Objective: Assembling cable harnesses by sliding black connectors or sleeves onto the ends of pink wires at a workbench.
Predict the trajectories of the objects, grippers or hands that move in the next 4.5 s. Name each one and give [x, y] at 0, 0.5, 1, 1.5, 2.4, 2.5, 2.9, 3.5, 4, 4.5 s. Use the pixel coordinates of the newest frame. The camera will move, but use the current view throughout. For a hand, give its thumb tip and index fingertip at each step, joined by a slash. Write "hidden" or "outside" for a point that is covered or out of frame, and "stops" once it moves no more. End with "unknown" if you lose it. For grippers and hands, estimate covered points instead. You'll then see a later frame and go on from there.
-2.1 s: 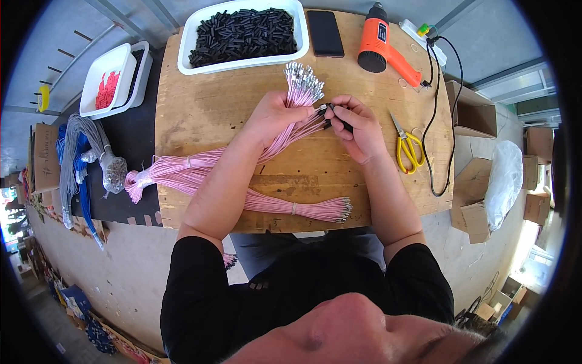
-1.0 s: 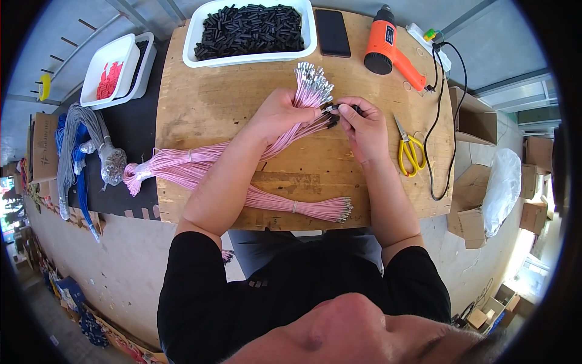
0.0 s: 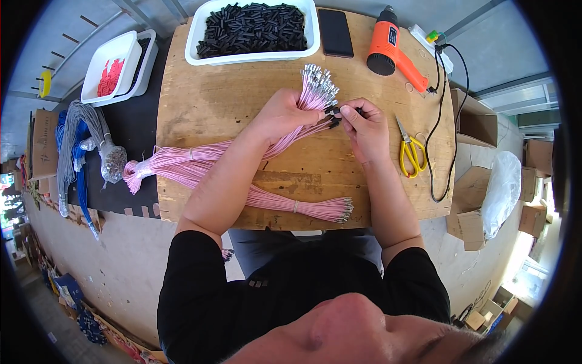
handful of black sleeves: [360, 113] [359, 112] [351, 123] [354, 123] [353, 115] [353, 124] [363, 114] [352, 121] [351, 123] [359, 114]
right hand: [343, 108]/[343, 106] [348, 104]/[345, 104] [349, 104]/[345, 111] [350, 102]/[344, 106] [339, 108]/[336, 107] [351, 103]/[341, 102] [364, 99]/[355, 89] [345, 106]/[341, 100] stops

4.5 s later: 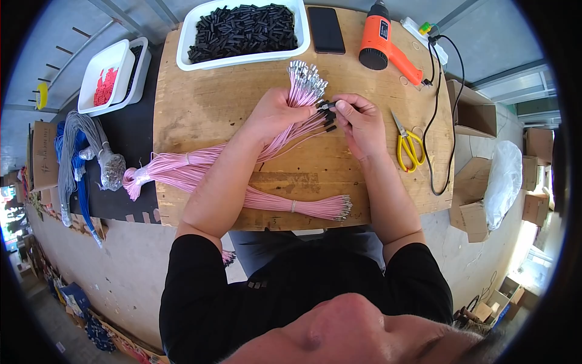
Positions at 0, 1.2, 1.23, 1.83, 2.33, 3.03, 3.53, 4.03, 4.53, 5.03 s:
handful of black sleeves: [353, 110] [346, 120] [346, 120] [356, 115] [351, 112] [351, 112] [362, 112] [353, 116] [349, 118] [350, 108]
right hand: [339, 102]/[334, 98] [345, 98]/[336, 102] [344, 99]/[335, 103] [351, 96]/[347, 97] [331, 108]/[330, 107] [333, 106]/[332, 107] [360, 95]/[353, 86] [349, 99]/[338, 91] [343, 103]/[337, 98] [337, 106]/[335, 101]

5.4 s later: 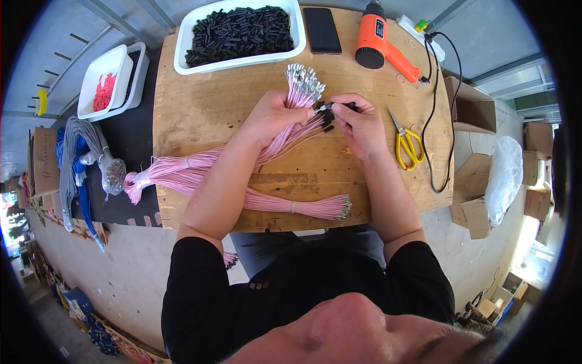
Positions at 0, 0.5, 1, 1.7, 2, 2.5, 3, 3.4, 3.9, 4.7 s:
handful of black sleeves: [350, 107] [351, 110] [349, 117] [343, 121] [355, 113] [345, 109] [344, 110] [354, 110] [350, 118] [346, 119]
right hand: [336, 106]/[333, 100] [333, 110]/[330, 104] [345, 98]/[334, 97] [335, 103]/[327, 105] [347, 95]/[342, 93] [330, 106]/[328, 105] [331, 107]/[326, 108] [353, 96]/[346, 89] [347, 100]/[336, 90] [340, 102]/[328, 97]

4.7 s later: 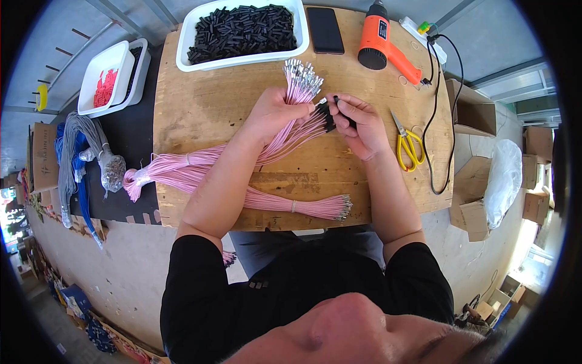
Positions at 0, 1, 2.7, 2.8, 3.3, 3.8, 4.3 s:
handful of black sleeves: [348, 119] [354, 109] [354, 117] [353, 117] [350, 112] [360, 108] [350, 119]
left hand: [312, 107]/[308, 109] [313, 115]/[311, 111] [315, 119]/[314, 109] [315, 120]/[313, 110] [315, 114]/[312, 111] [312, 109]/[310, 108] [312, 107]/[310, 107]
right hand: [342, 102]/[330, 97] [337, 106]/[333, 98] [344, 99]/[338, 95] [341, 101]/[336, 96] [332, 109]/[327, 104] [361, 94]/[352, 86] [345, 100]/[335, 97]

